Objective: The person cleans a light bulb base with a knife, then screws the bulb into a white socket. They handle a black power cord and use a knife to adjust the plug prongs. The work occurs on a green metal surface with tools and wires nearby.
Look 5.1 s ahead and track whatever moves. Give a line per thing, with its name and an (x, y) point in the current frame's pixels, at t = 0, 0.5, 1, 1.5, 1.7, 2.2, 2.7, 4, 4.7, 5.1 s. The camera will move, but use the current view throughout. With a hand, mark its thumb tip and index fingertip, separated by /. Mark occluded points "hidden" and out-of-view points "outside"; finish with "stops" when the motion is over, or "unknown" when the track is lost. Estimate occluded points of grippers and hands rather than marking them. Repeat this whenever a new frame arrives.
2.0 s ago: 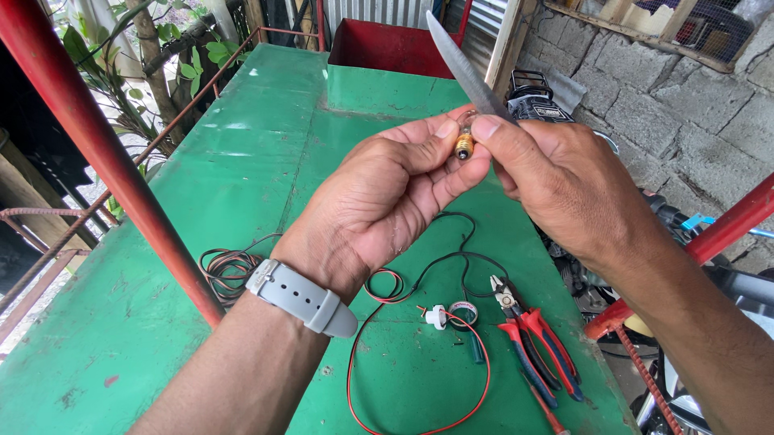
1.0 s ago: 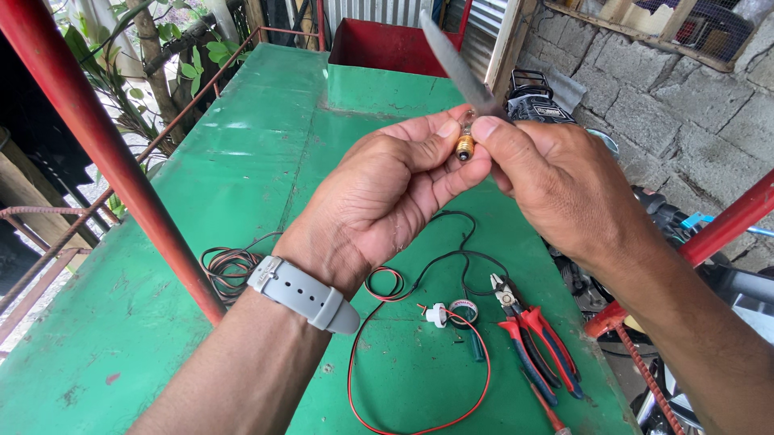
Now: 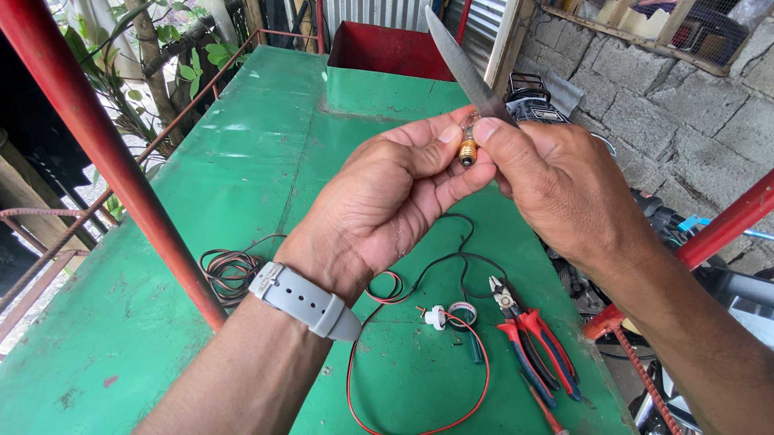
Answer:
small light bulb with brass base: (468, 143) (468, 141) (467, 142) (465, 146) (467, 154) (485, 155) (473, 161) (458, 189) (468, 201) (460, 215)
knife with gray handle: (502, 116) (505, 114) (501, 116) (503, 123) (518, 139) (522, 147) (522, 143) (523, 179) (520, 195) (512, 215)
left hand: (449, 127)/(483, 115) (450, 122)/(487, 109) (446, 126)/(477, 112) (447, 127)/(480, 112) (448, 138)/(478, 127) (471, 155)/(488, 151) (465, 149)/(489, 126) (444, 172)/(458, 185) (460, 200)/(451, 216) (452, 211)/(439, 230)
right hand: (489, 127)/(506, 188) (487, 125)/(504, 186) (486, 128)/(496, 186) (488, 128)/(486, 188) (492, 137)/(485, 173) (501, 134)/(495, 167) (500, 133)/(483, 171) (483, 172)/(476, 179) (482, 188)/(479, 198) (472, 205)/(467, 213)

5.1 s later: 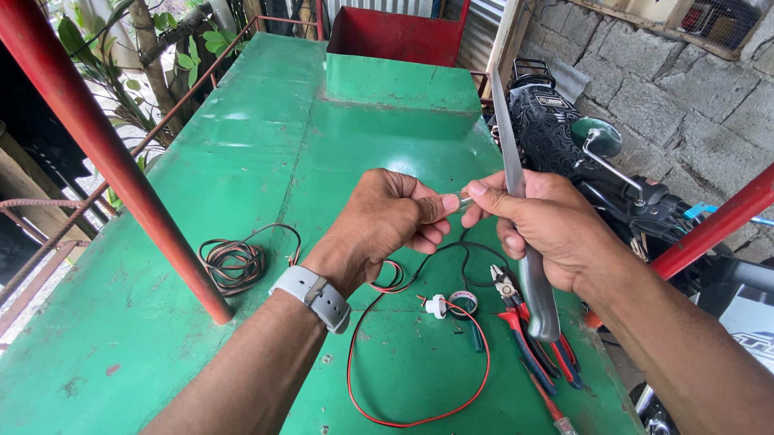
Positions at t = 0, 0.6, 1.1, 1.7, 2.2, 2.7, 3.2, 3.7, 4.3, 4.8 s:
small light bulb with brass base: (464, 199) (434, 244) (424, 264) (395, 271) (363, 274) (355, 283) (351, 289) stops
knife with gray handle: (518, 199) (490, 243) (475, 262) (475, 284) (478, 302) (487, 310) (485, 310) (487, 313) (487, 323) (487, 323)
white socket with red and black wire: (435, 306) (435, 306) (435, 306) (435, 306) (435, 306) (435, 306) (435, 306) (430, 305) (434, 232) (437, 207)
left hand: (456, 195)/(443, 215) (426, 240)/(421, 251) (412, 268)/(412, 270) (379, 275)/(382, 271) (354, 281)/(345, 281) (345, 289)/(336, 278) (415, 303)/(430, 275) (430, 326)/(427, 298) (433, 249)/(435, 223) (443, 220)/(444, 197)
right hand: (477, 190)/(471, 198) (452, 236)/(450, 242) (441, 258)/(440, 262) (443, 280)/(446, 284) (465, 273)/(462, 292) (474, 291)/(467, 290) (474, 293)/(472, 281) (475, 300)/(477, 284) (472, 272)/(472, 270) (439, 202)/(444, 205)

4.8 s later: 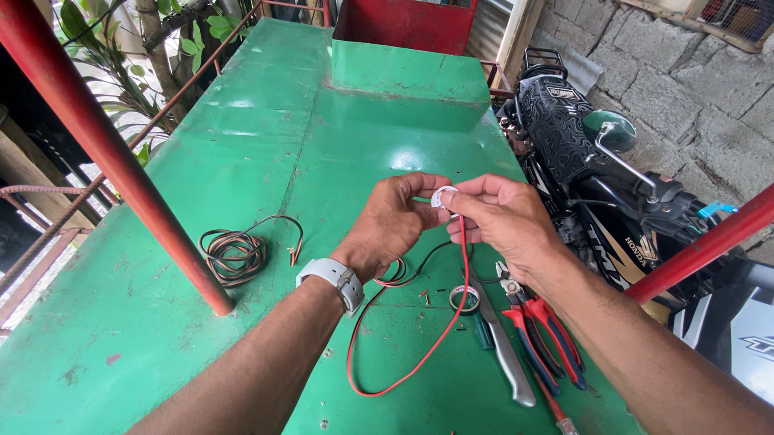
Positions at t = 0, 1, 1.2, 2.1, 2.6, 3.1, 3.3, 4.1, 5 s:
white socket with red and black wire: (444, 199) (422, 201) (422, 203) (419, 202) (396, 203) (392, 205) (393, 207) (397, 213) (404, 212)
green-handled screwdriver: (479, 323) (479, 323) (479, 323) (480, 324) (470, 237) (444, 204) (439, 208) (431, 203) (439, 197)
left hand: (447, 213)/(449, 190) (424, 204)/(435, 181) (422, 203)/(433, 185) (422, 198)/(428, 190) (395, 200)/(404, 189) (387, 204)/(397, 199) (391, 206)/(399, 201) (400, 211)/(404, 204) (408, 213)/(410, 205)
right hand: (444, 195)/(448, 198) (486, 290)/(483, 289) (484, 312)/(486, 302) (477, 327)/(494, 337) (487, 237)/(495, 253) (451, 206)/(457, 211) (444, 210)/(452, 215) (438, 215)/(442, 197) (439, 205)/(445, 192)

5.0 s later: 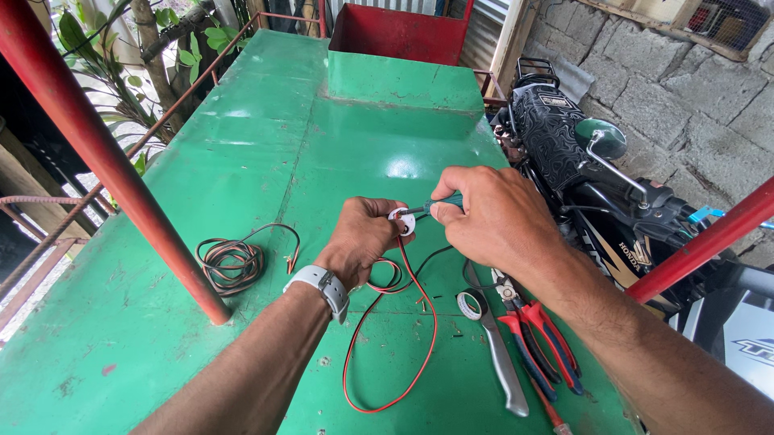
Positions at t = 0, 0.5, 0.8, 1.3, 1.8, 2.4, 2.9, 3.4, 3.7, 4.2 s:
white socket with red and black wire: (402, 221) (404, 221) (401, 218) (405, 215) (406, 214) (406, 212) (401, 202) (401, 202) (387, 211) (394, 216)
green-handled screwdriver: (434, 207) (437, 205) (440, 212) (439, 214) (440, 215) (441, 215) (440, 210) (440, 210) (448, 223) (463, 297)
left hand: (406, 222)/(408, 214) (404, 218)/(409, 216) (399, 209)/(407, 214) (401, 205)/(408, 212) (407, 205)/(411, 210) (400, 197)/(408, 207) (392, 189)/(402, 188) (390, 189)/(398, 188) (385, 198)/(390, 196) (386, 196)/(396, 200)
right hand: (436, 213)/(442, 201) (439, 210)/(447, 196) (445, 214)/(454, 205) (446, 219)/(452, 208) (443, 219)/(450, 206) (444, 220)/(452, 210) (440, 214)/(449, 203) (445, 209)/(452, 210) (462, 220)/(465, 222) (473, 300)/(472, 288)

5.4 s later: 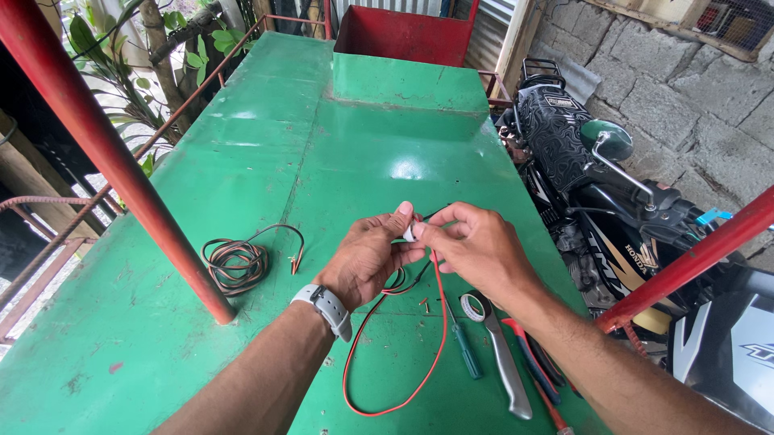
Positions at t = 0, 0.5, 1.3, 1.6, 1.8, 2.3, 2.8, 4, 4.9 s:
small light bulb with brass base: (357, 285) (357, 285) (357, 285) (357, 285) (357, 285) (357, 285) (357, 285) (362, 282) (387, 241)
white socket with red and black wire: (412, 230) (415, 231) (414, 229) (415, 233) (416, 233) (419, 239) (429, 236) (434, 241) (441, 241)
left hand: (406, 203)/(420, 226) (407, 205)/(427, 225) (403, 203)/(425, 223) (410, 207)/(427, 228) (408, 208)/(425, 228) (413, 214)/(431, 234) (361, 242)/(369, 242) (363, 296)/(354, 283) (395, 238)/(389, 240)
right hand: (420, 230)/(428, 234) (433, 226)/(434, 235) (426, 226)/(425, 232) (427, 225)/(427, 231) (429, 225)/(428, 231) (433, 230)/(431, 240) (449, 236)/(445, 241) (453, 238)/(451, 244) (458, 240)/(443, 227)

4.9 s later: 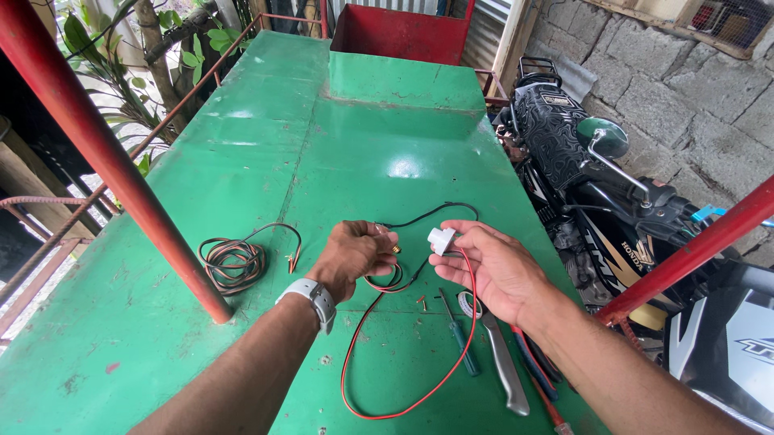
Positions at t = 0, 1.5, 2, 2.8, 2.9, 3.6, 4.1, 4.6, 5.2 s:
small light bulb with brass base: (387, 240) (448, 203) (452, 193) (459, 212) (460, 212) (468, 209) (451, 223) (442, 232) (446, 229)
white socket with red and black wire: (441, 240) (451, 242) (445, 231) (438, 209) (439, 212) (448, 234) (411, 239) (398, 233) (404, 230)
left hand: (395, 237)/(389, 239) (462, 260)/(428, 237) (452, 243)/(443, 232) (433, 224)/(436, 206) (436, 228)/(440, 205) (449, 236)/(451, 207) (414, 246)/(417, 223) (399, 236)/(400, 221) (398, 233)/(399, 225)
right hand: (459, 239)/(444, 226) (455, 211)/(437, 220) (458, 202)/(441, 208) (461, 215)/(458, 217) (466, 211)/(459, 209) (471, 210)/(471, 211) (456, 227)/(457, 215) (444, 238)/(445, 220) (456, 229)/(458, 218)

